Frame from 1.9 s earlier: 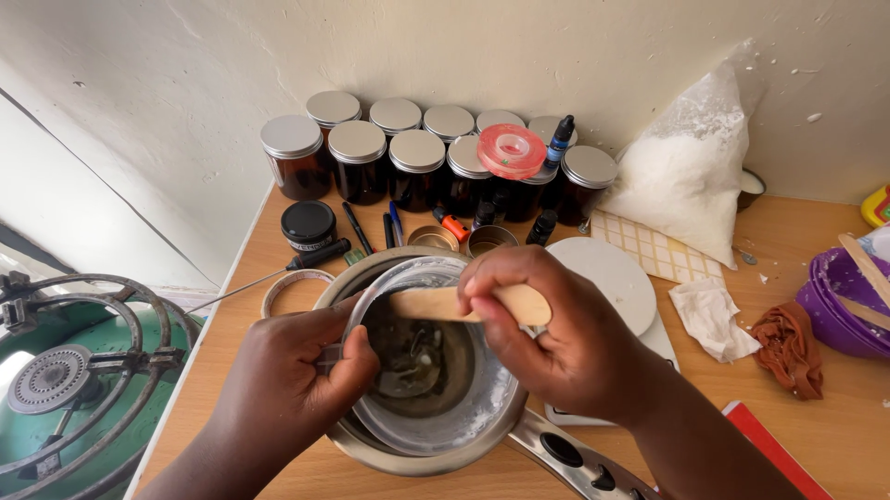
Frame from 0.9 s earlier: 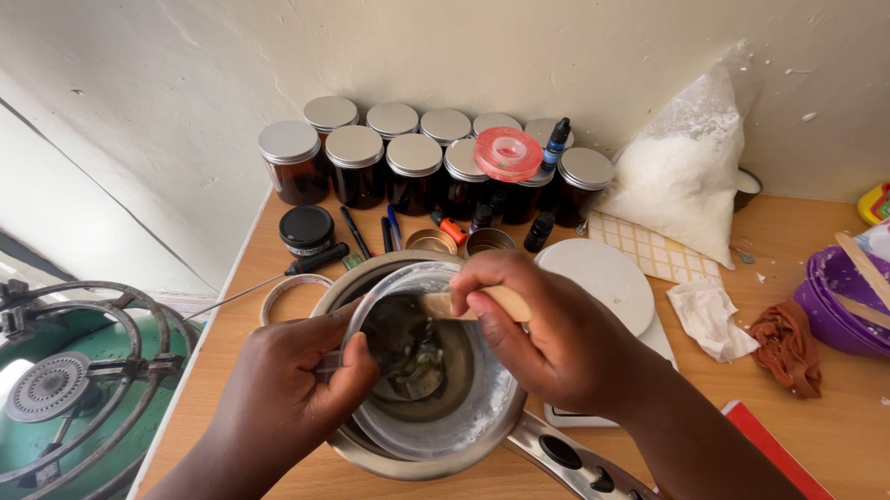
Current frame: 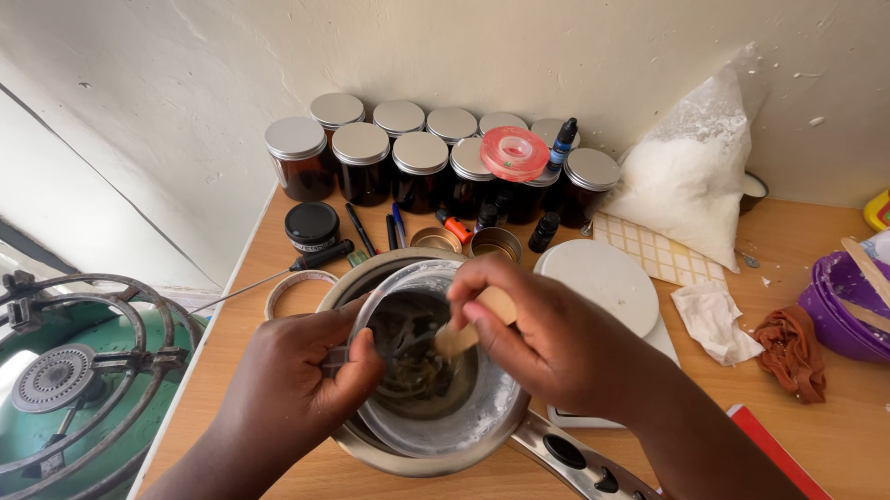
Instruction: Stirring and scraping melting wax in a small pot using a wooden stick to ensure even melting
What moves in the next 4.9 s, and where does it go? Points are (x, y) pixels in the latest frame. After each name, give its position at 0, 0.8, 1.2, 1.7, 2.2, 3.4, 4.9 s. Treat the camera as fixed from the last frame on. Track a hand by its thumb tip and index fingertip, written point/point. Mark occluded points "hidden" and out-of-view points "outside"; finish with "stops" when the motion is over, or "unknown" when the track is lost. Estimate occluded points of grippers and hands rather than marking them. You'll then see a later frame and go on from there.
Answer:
flat wooden stirring stick: (470, 324) (461, 319) (473, 303) (472, 309) (472, 315) (478, 315) (485, 333)
left hand: (369, 341)/(394, 341) (367, 341)/(395, 336) (373, 341)/(404, 325) (372, 341)/(397, 336) (372, 343)/(394, 342) (373, 342)/(403, 313) (374, 343)/(407, 313)
right hand: (471, 313)/(456, 304) (488, 317)/(462, 300) (501, 301)/(476, 294) (485, 309)/(466, 302) (483, 310)/(464, 304) (484, 302)/(470, 300) (449, 348)/(482, 328)

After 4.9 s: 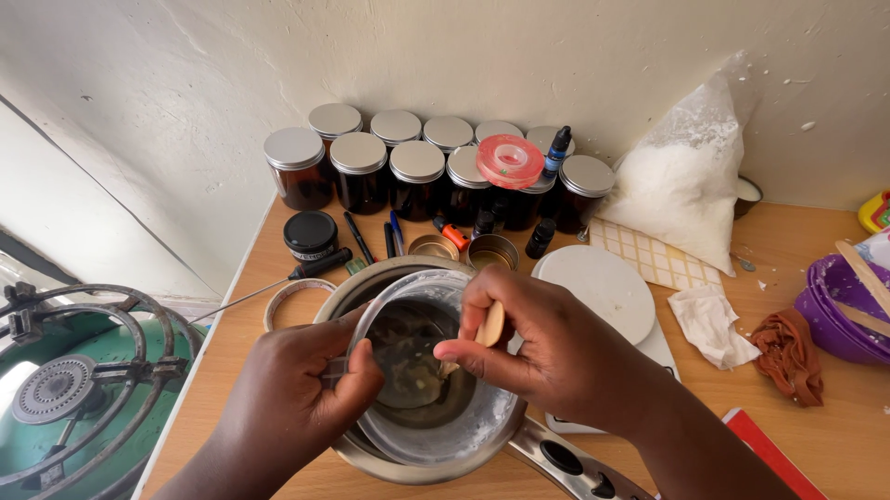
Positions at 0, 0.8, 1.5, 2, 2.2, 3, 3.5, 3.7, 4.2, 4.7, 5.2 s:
left hand: (371, 351)/(403, 321) (370, 352)/(389, 355) (371, 353)/(398, 344) (369, 354)/(396, 345) (369, 354)/(399, 338) (373, 352)/(393, 349) (370, 353)/(400, 342) (370, 354)/(403, 333) (372, 355)/(400, 338) (371, 353)/(396, 349) (370, 353)/(394, 352)
right hand: (444, 355)/(477, 335) (457, 355)/(495, 345) (455, 350)/(491, 342) (452, 349)/(487, 340) (458, 349)/(496, 344) (470, 331)/(514, 339) (468, 337)/(504, 340) (434, 376)/(478, 348) (432, 382)/(480, 350) (448, 356)/(501, 336) (442, 362)/(494, 335)

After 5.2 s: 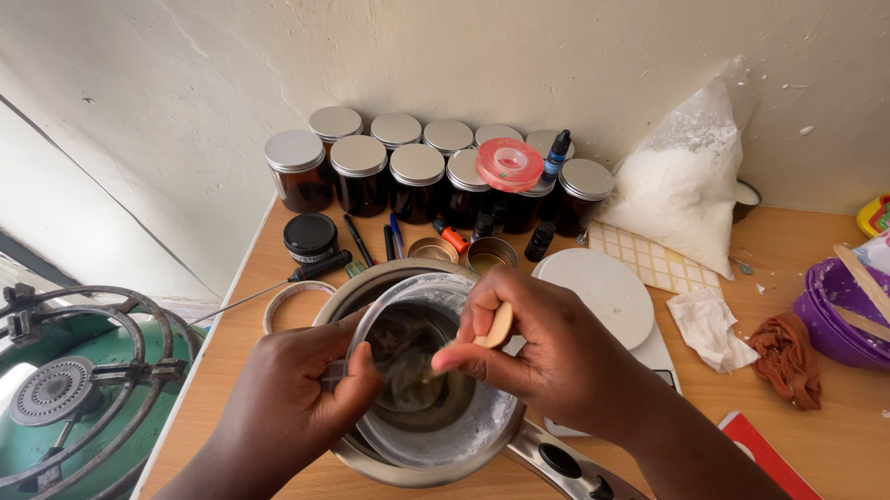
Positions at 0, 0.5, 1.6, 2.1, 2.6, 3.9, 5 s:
left hand: (369, 354)/(394, 354) (368, 356)/(401, 340) (370, 353)/(393, 357) (371, 354)/(398, 346) (369, 354)/(398, 346) (373, 352)/(401, 320) (370, 354)/(395, 348)
right hand: (441, 364)/(494, 337) (439, 372)/(487, 346) (443, 369)/(486, 340) (443, 371)/(487, 343) (441, 372)/(485, 345) (446, 359)/(483, 345) (446, 371)/(494, 356)

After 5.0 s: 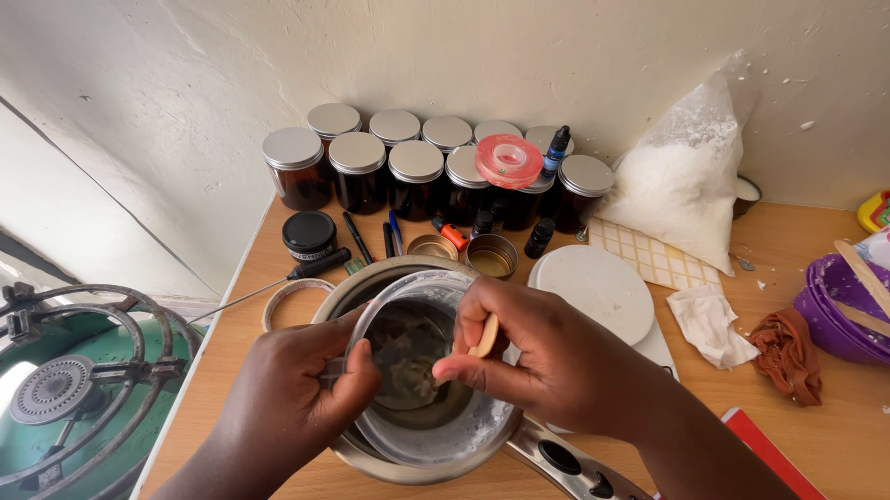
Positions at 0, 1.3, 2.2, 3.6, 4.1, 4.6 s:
flat wooden stirring stick: (474, 351) (480, 327) (476, 345) (480, 330) (485, 338) (479, 332)
left hand: (368, 352)/(393, 345) (368, 353)/(400, 329) (370, 350)/(400, 327) (367, 353)/(395, 340) stops
right hand: (444, 369)/(492, 353) (453, 339)/(493, 326) (445, 359)/(491, 341) (459, 331)/(498, 319) (464, 337)/(509, 325) (464, 335)/(500, 320)

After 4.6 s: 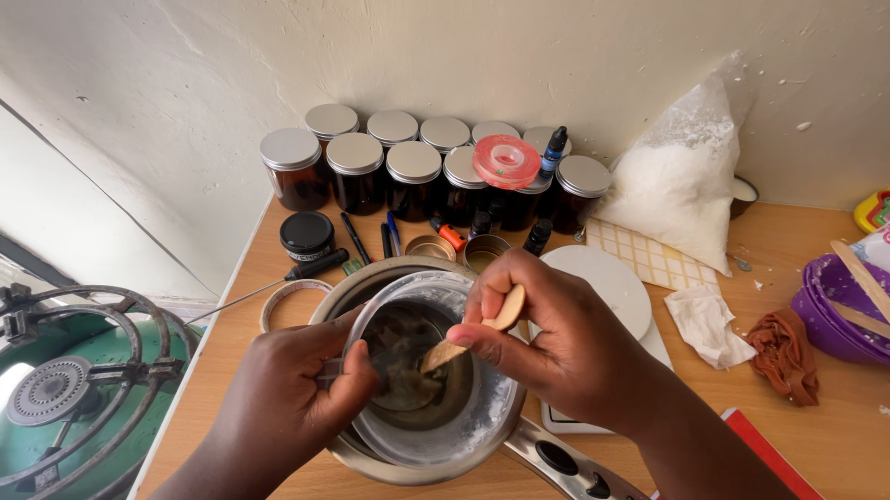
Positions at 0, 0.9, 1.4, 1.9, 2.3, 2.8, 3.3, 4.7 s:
left hand: (366, 351)/(394, 344) (364, 352)/(395, 340) (365, 354)/(393, 343) (364, 352)/(395, 338) (367, 352)/(397, 328) (367, 353)/(389, 352) (367, 354)/(398, 325) (370, 353)/(396, 341)
right hand: (461, 335)/(497, 320) (460, 336)/(497, 321) (448, 348)/(488, 331) (453, 341)/(493, 325) (448, 348)/(489, 336) (452, 346)/(489, 328) (449, 353)/(490, 335) (454, 342)/(487, 321)

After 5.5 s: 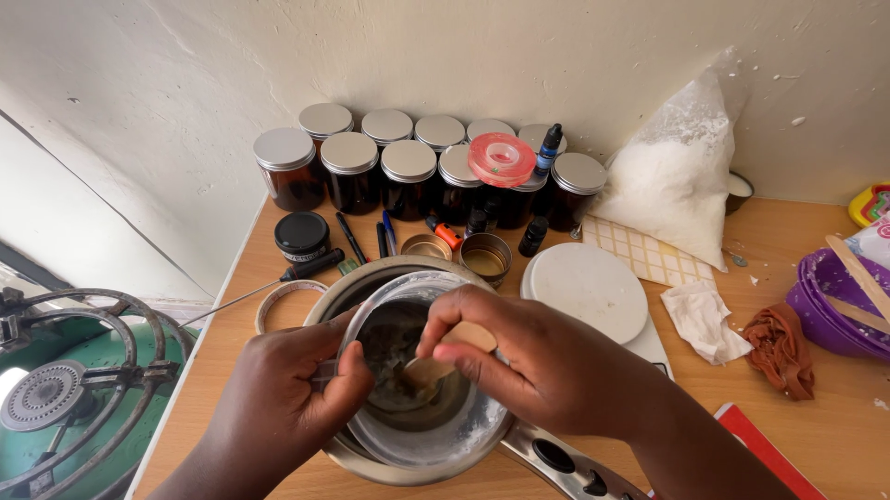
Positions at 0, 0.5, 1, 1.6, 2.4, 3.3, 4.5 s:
flat wooden stirring stick: (448, 354) (467, 322) (454, 321) (475, 298) (539, 287) (527, 297) (594, 255)
left hand: (363, 352)/(390, 336) (365, 351)/(390, 337) (361, 354)/(390, 341) (366, 356)/(396, 317) (365, 357)/(396, 326) (352, 348)/(356, 375) (357, 351)/(353, 378)
right hand: (444, 353)/(428, 346) (468, 321)/(452, 313) (478, 327)/(460, 302) (484, 279)/(473, 264) (582, 260)/(580, 256) (586, 228)/(580, 241) (664, 212)/(653, 209)

